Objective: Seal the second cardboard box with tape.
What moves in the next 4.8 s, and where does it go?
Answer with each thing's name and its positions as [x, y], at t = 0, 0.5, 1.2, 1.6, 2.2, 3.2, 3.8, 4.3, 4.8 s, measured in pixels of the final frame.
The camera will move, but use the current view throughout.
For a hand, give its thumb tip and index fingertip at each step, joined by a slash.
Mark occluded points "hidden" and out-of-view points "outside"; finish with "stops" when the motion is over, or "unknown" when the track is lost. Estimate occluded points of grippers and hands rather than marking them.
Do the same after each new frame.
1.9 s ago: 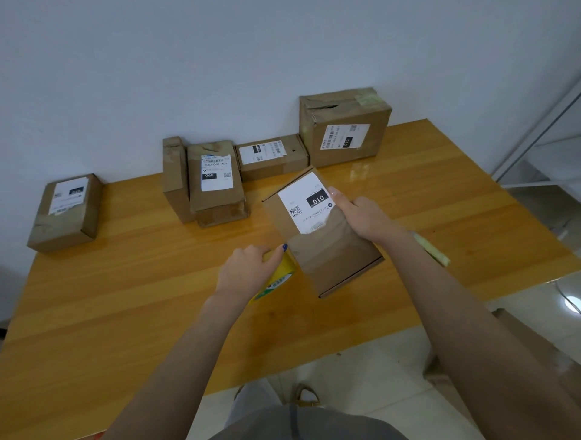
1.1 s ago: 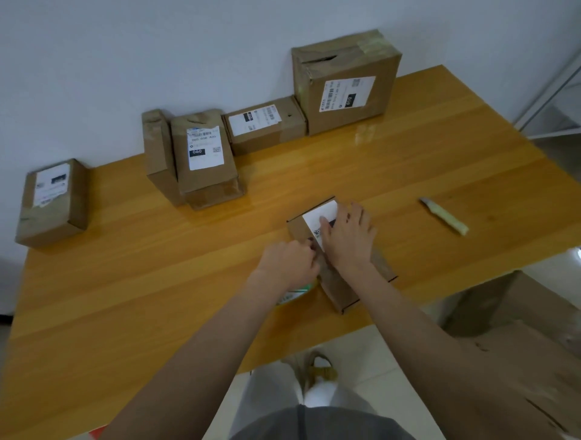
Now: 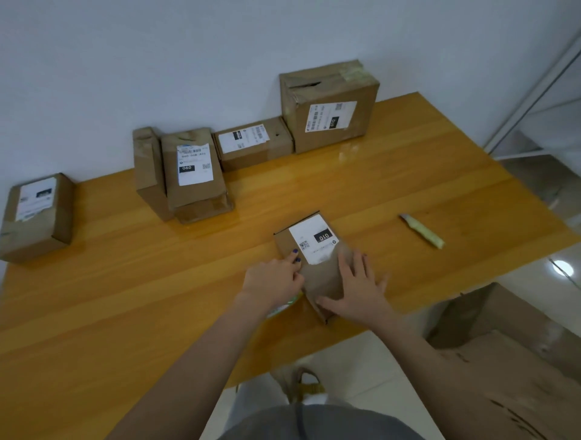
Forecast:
flat cardboard box with white label: [323, 267] [319, 260] [327, 250] [323, 247] [327, 246] [341, 243] [341, 256] [329, 260] [323, 261]
yellow tape roll: [282, 300] [283, 288] [301, 263] [269, 281] [284, 286] [317, 268] [313, 271] [318, 270] [287, 287]
left hand: [302, 266]/[303, 258] [282, 268]/[281, 269] [304, 237]/[289, 254] [282, 255]/[266, 266] [299, 255]/[288, 254] [332, 243]/[316, 246] [329, 246]/[313, 260] [323, 245]/[306, 272] [297, 262]/[275, 272]
right hand: [314, 297]/[342, 249] [312, 300]/[345, 241] [330, 284]/[334, 245] [331, 278]/[332, 258] [331, 279]/[334, 250] [343, 200]/[351, 234] [322, 223]/[332, 223] [333, 216]/[352, 247] [329, 218]/[349, 248]

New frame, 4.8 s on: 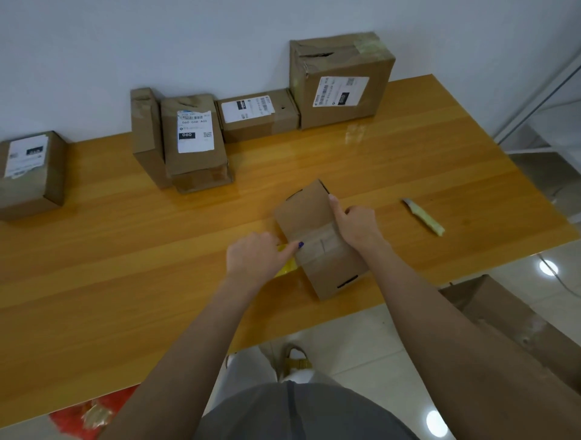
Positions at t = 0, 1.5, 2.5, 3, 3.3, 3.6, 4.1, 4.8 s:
flat cardboard box with white label: [322, 239] [314, 250] [309, 255] [309, 255] [309, 257] [315, 253] [327, 244] [329, 241]
yellow tape roll: [284, 263] [282, 275] [277, 274] [265, 272] [268, 278] [258, 295] [260, 292] [263, 293]
left hand: [296, 238]/[273, 248] [289, 242]/[266, 265] [276, 242]/[263, 262] [272, 249]/[263, 262] [275, 252]/[258, 268] [271, 258]/[249, 277] [282, 265]/[281, 261] [284, 260]/[282, 260]
right hand: [332, 197]/[349, 228] [329, 213]/[327, 187] [291, 218]/[313, 199] [286, 221]/[311, 201] [286, 225]/[310, 204] [290, 223]/[308, 201] [294, 221]/[314, 200] [287, 235]/[309, 196]

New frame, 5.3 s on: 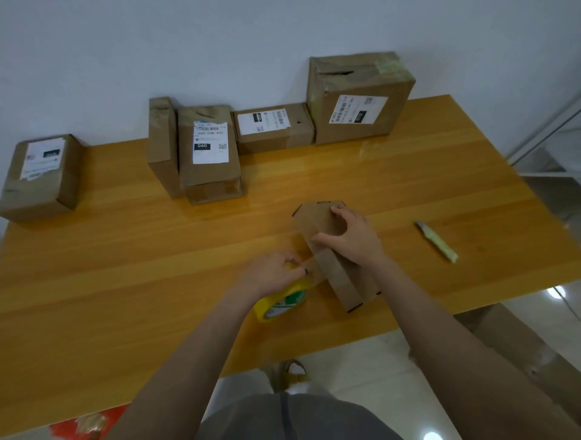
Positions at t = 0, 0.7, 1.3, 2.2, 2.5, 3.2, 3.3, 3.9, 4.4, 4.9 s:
flat cardboard box with white label: [340, 257] [360, 242] [369, 243] [359, 243] [354, 252] [339, 265] [338, 263] [338, 267] [339, 266] [333, 269]
yellow tape roll: [281, 296] [322, 271] [342, 269] [300, 296] [301, 303] [275, 311] [277, 312] [284, 307] stops
left hand: [306, 265]/[304, 266] [348, 237]/[339, 244] [360, 236]/[346, 238] [331, 266]/[307, 276] [308, 258]/[309, 274] [294, 274]/[269, 292] [295, 275]/[270, 294] [307, 272]/[283, 287] [308, 272]/[283, 287] [303, 271]/[282, 288]
right hand: [310, 235]/[329, 207] [349, 210]/[338, 222] [347, 213]/[372, 218] [343, 215]/[370, 222] [346, 217]/[364, 228] [345, 225]/[363, 250] [344, 226]/[358, 251] [352, 228]/[352, 251] [348, 230]/[350, 247] [331, 224]/[344, 209]

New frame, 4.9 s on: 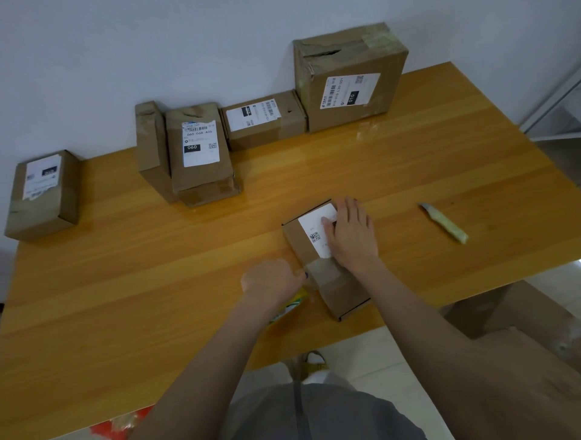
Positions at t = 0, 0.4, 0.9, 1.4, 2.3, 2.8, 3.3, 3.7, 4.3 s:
flat cardboard box with white label: [334, 260] [332, 261] [335, 261] [331, 260] [344, 246] [352, 242] [361, 246] [337, 257] [338, 267]
yellow tape roll: [287, 304] [288, 300] [283, 304] [287, 294] [289, 287] [312, 274] [334, 266] [325, 269] [319, 274]
left hand: [302, 266]/[281, 285] [300, 266]/[276, 282] [299, 270]/[279, 287] [305, 258]/[298, 271] [311, 254]/[282, 278] [328, 246]/[310, 246] [352, 238]/[329, 263] [352, 228]/[324, 253] [335, 241]/[309, 266]
right hand: [328, 215]/[341, 198] [320, 220]/[329, 194] [285, 242]/[307, 215] [294, 231]/[312, 199] [319, 213]/[321, 198] [333, 206]/[332, 200] [344, 196]/[357, 214] [327, 204]/[334, 229] [346, 216]/[358, 249]

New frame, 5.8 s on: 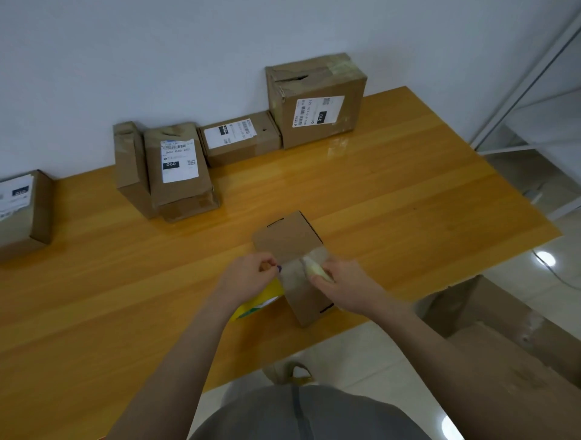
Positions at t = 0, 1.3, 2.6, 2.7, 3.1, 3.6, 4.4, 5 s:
yellow tape roll: [258, 297] [260, 299] [262, 297] [263, 296] [265, 296] [235, 311] [231, 308] [207, 297]
pale yellow utility knife: [317, 270] [365, 227] [371, 242] stops
left hand: [278, 261]/[277, 267] [273, 262]/[272, 269] [276, 263]/[274, 269] [276, 264]/[275, 270] [276, 264]/[276, 269] [258, 272]/[256, 280] [232, 266]/[236, 272] [220, 276]/[210, 261]
right hand: [309, 272]/[330, 287] [355, 228]/[363, 227] [301, 229]/[297, 205] [300, 230]/[295, 202] [283, 229]/[296, 209] [286, 232]/[293, 222] [271, 238]/[272, 230] [211, 259]/[221, 242]

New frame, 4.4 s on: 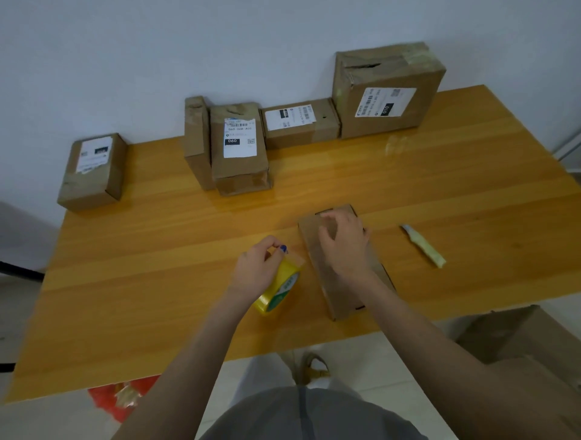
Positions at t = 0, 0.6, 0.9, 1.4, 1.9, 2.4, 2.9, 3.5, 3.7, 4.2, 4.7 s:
flat cardboard box with white label: [345, 263] [345, 263] [345, 263] [345, 263] [338, 263] [305, 277] [302, 277] [302, 280] [302, 278] [312, 245] [309, 238]
yellow tape roll: [278, 284] [259, 269] [248, 266] [253, 274] [201, 264] [168, 275] stops
left hand: [280, 245]/[284, 252] [269, 253]/[262, 237] [266, 256]/[233, 231] [272, 272]/[237, 245] [232, 274]/[211, 243] [200, 295]/[172, 270] [337, 295]/[315, 258] [294, 286]/[275, 260] [273, 286]/[249, 270] [284, 271]/[305, 241] [319, 264]/[301, 213]
right hand: [321, 224]/[322, 216] [264, 235]/[274, 220] [252, 251]/[258, 239] [260, 256]/[284, 247] [343, 237]/[359, 228] [314, 267]/[336, 266] [315, 256]/[339, 252] [316, 255]/[334, 230] [317, 253]/[333, 229] [333, 254]/[342, 186] [309, 247]/[320, 220]

